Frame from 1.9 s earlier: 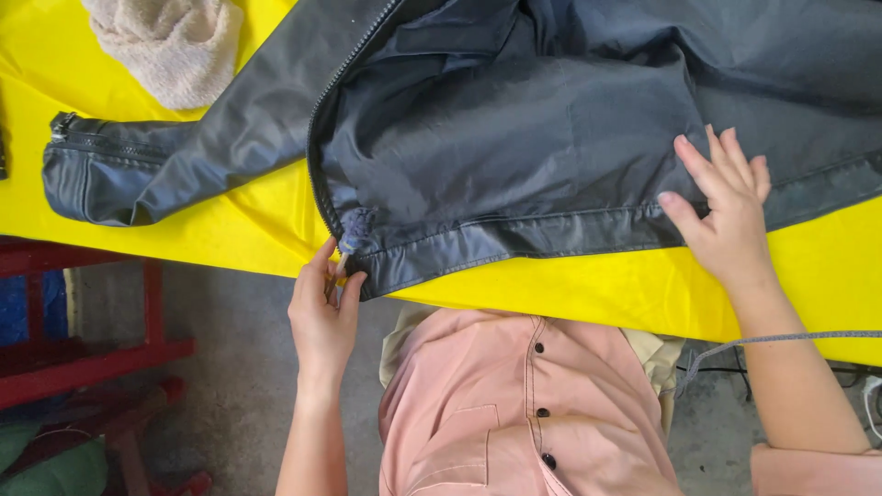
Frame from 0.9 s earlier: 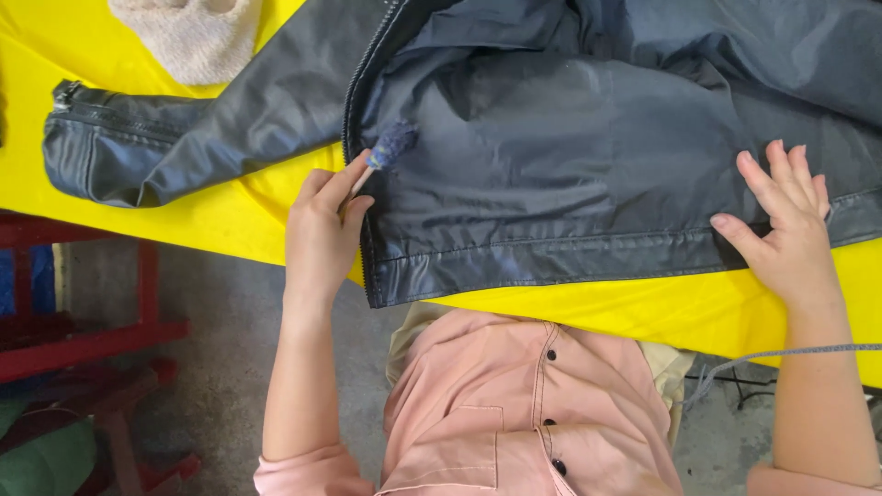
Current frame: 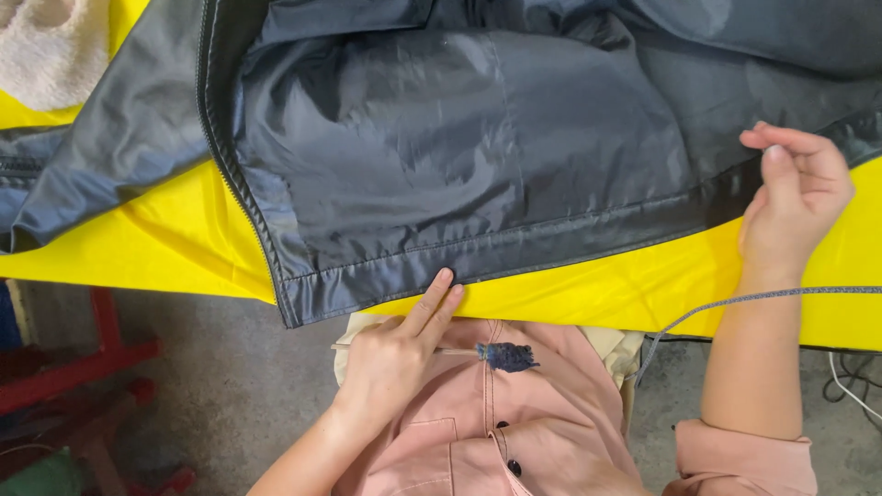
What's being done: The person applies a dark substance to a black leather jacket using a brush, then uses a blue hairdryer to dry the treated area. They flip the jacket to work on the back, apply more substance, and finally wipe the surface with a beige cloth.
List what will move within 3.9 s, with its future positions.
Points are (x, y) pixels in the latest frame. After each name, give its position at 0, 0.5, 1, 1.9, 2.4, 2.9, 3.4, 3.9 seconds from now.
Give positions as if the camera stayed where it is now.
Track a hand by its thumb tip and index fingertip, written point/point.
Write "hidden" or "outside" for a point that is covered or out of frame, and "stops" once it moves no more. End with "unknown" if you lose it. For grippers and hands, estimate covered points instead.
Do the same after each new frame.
black leather jacket: (496, 145) (496, 145) (496, 145) (496, 145) (496, 145) (496, 145) (582, 58) (680, 38)
wooden dauber brush with dark tip: (471, 353) (487, 341) (473, 336) hidden hidden hidden (227, 174) hidden
left hand: (407, 330)/(456, 290) (433, 330)/(470, 282) (453, 339)/(453, 295) unknown
right hand: (765, 147)/(764, 137) (763, 142)/(759, 135) (765, 142)/(761, 135) (794, 148)/(776, 143) unknown

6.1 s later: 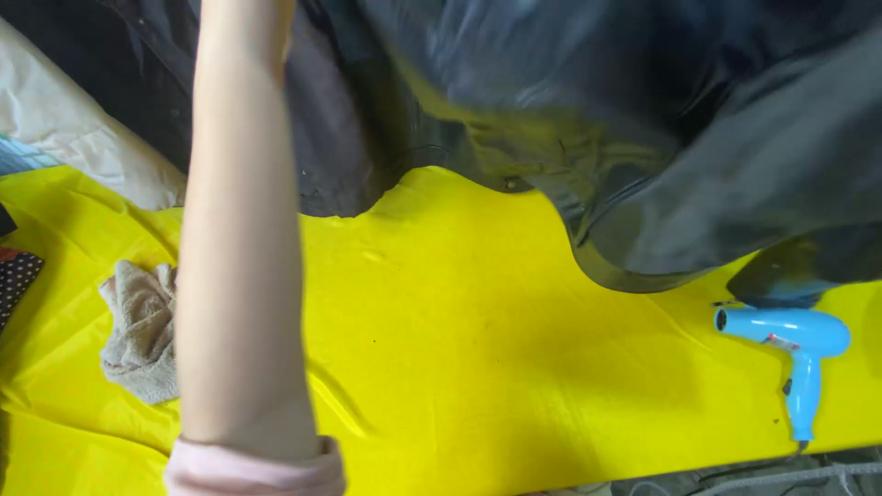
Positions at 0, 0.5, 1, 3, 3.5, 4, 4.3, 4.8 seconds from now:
black leather jacket: (634, 117) (489, 280) (450, 293) (529, 245) (497, 327) (515, 313) (517, 314) (526, 307)
wooden dauber brush with dark tip: hidden (277, 316) (284, 347) (263, 361) (334, 448) (377, 450) (351, 301) (379, 203)
left hand: (337, 51)/(342, 24) (290, 299)/(303, 313) (309, 352)/(314, 338) (296, 365)/(303, 386) (342, 463)/(335, 439) (381, 455)/(373, 422) (353, 299)/(361, 277) (368, 197)/(375, 180)

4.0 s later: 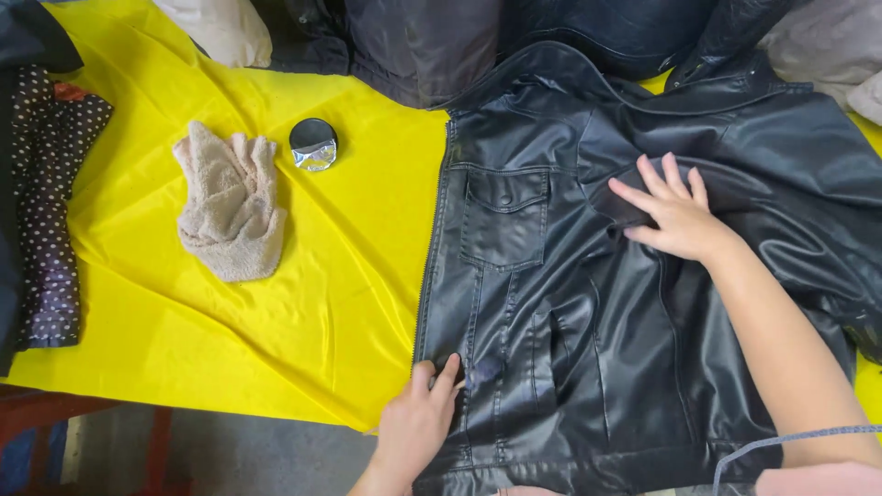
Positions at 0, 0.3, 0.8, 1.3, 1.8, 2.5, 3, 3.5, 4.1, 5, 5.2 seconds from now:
black leather jacket: (641, 276) (640, 283) (650, 291) (638, 246) (655, 259) (666, 269) (651, 269) (656, 272) stops
wooden dauber brush with dark tip: (455, 387) (460, 227) (495, 110) (491, 170) (482, 165) (516, 155) (515, 238) (508, 229) (519, 153) (522, 171) (516, 148)
left hand: (457, 393)/(453, 358) (462, 225)/(476, 200) (484, 99)/(496, 77) (479, 167)/(486, 124) (471, 160)/(469, 137) (508, 138)/(513, 117) (524, 218)/(531, 197) (522, 210)/(515, 179) (523, 144)/(525, 123) (508, 157)/(508, 129) (501, 147)/(494, 125)
right hand: (629, 232)/(610, 184) (550, 326)/(544, 267) (648, 260)/(622, 238) (637, 14)/(649, 6) (608, 105)/(597, 98) (646, 170)/(628, 170) (645, 120)/(659, 120) (582, 207)/(582, 168) (626, 170)/(639, 162) (600, 180)/(594, 157) (575, 194)/(581, 163)

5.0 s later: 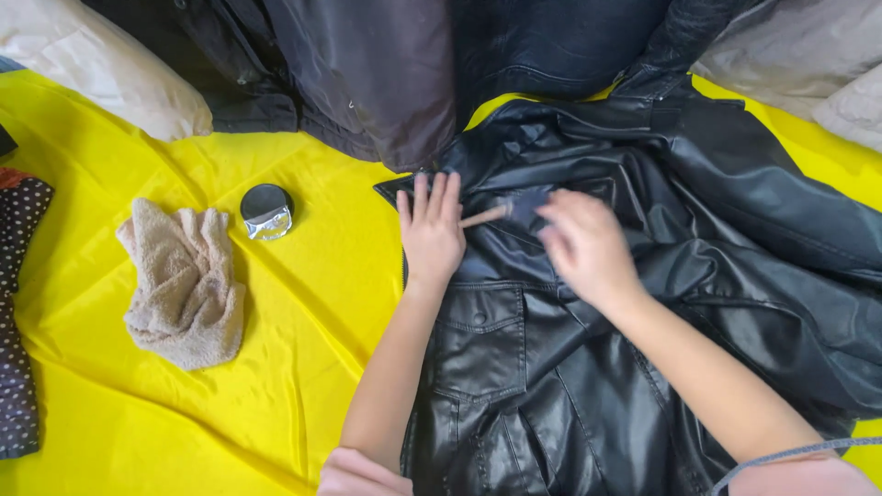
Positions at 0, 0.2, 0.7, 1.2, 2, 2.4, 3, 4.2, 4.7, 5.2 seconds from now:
wooden dauber brush with dark tip: (478, 219) (472, 191) hidden hidden (471, 272) (472, 266) (484, 289) (444, 347) (481, 314) (558, 212)
small red and gray sandpaper piece: hidden hidden hidden hidden hidden hidden outside (575, 316) hidden hidden
left hand: (462, 206)/(459, 177) (455, 192)/(447, 168) outside unknown
right hand: (557, 227)/(549, 203) (535, 238)/(539, 203) (571, 231)/(561, 230) (613, 428)/(598, 413) outside outside (829, 495)/(802, 475) (598, 334)/(576, 324) (508, 337)/(496, 300) (514, 341)/(509, 299)

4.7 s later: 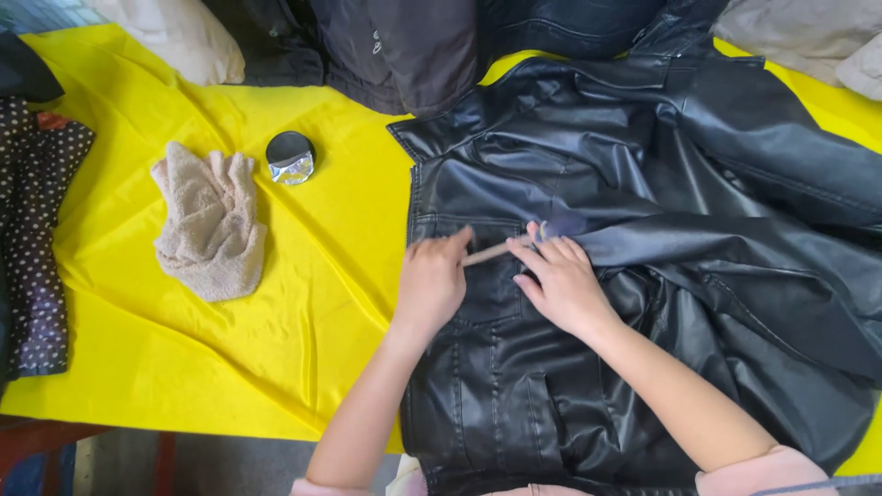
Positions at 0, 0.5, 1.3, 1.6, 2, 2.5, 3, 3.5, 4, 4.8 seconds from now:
black leather jacket: (634, 276) (643, 264) (632, 249) (609, 252) stops
wooden dauber brush with dark tip: (493, 251) (574, 163) (511, 162) (422, 190) (229, 171) (256, 175) (256, 173) (464, 185) (506, 201) (487, 190)
left hand: (462, 253)/(474, 227) (551, 163)/(558, 135) (483, 167)/(492, 138) (410, 201)/(416, 184) (225, 199)/(222, 191) (244, 195)/(252, 186) (248, 189)/(252, 184) (431, 214)/(452, 192) (496, 209)/(489, 216) (475, 211)/(485, 198)
right hand: (519, 278)/(508, 243) (524, 283)/(522, 242) (526, 206)/(537, 170) (522, 208)/(537, 168) (524, 209)/(539, 170) (524, 209)/(539, 170) (525, 212)/(532, 167) (518, 222)/(509, 203) stops

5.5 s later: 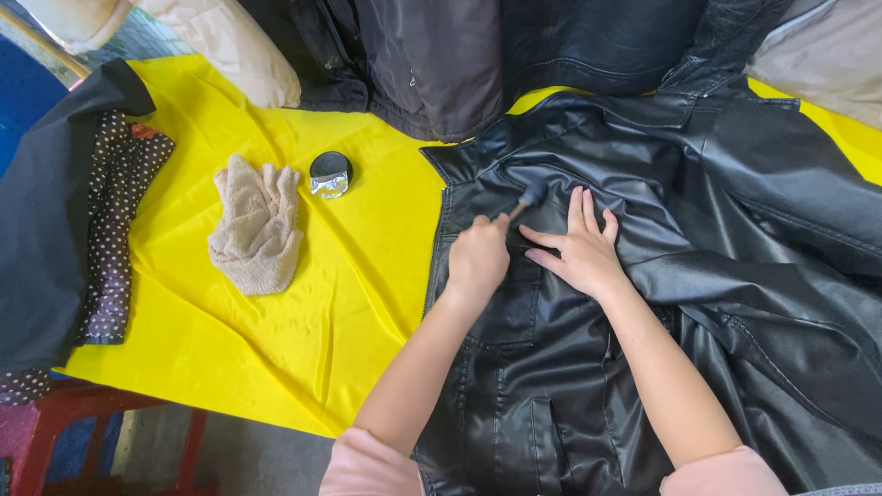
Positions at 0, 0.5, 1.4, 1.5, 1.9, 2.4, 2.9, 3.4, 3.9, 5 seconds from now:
black leather jacket: (634, 289) (634, 289) (634, 289) (634, 289) (634, 289) (634, 289) (633, 306) (620, 306) (617, 310) (612, 302)
wooden dauber brush with dark tip: (511, 215) (486, 213) (485, 208) (482, 205) (532, 243) (530, 235) (467, 233) (464, 232) (463, 229) (470, 235)
left hand: (500, 228)/(504, 225) (473, 238)/(480, 223) (471, 229)/(481, 217) (466, 221)/(476, 209) (513, 255)/(520, 246) (514, 251)/(518, 241) (456, 263)/(459, 243) stops
right hand: (526, 251)/(523, 233) (526, 252)/(521, 233) (526, 252)/(521, 232) (533, 247)/(526, 229) (560, 272)/(549, 252) (559, 275)/(549, 250) (669, 209)/(678, 204) (613, 225)/(613, 218) (608, 262)/(603, 272) (579, 231)/(568, 209)

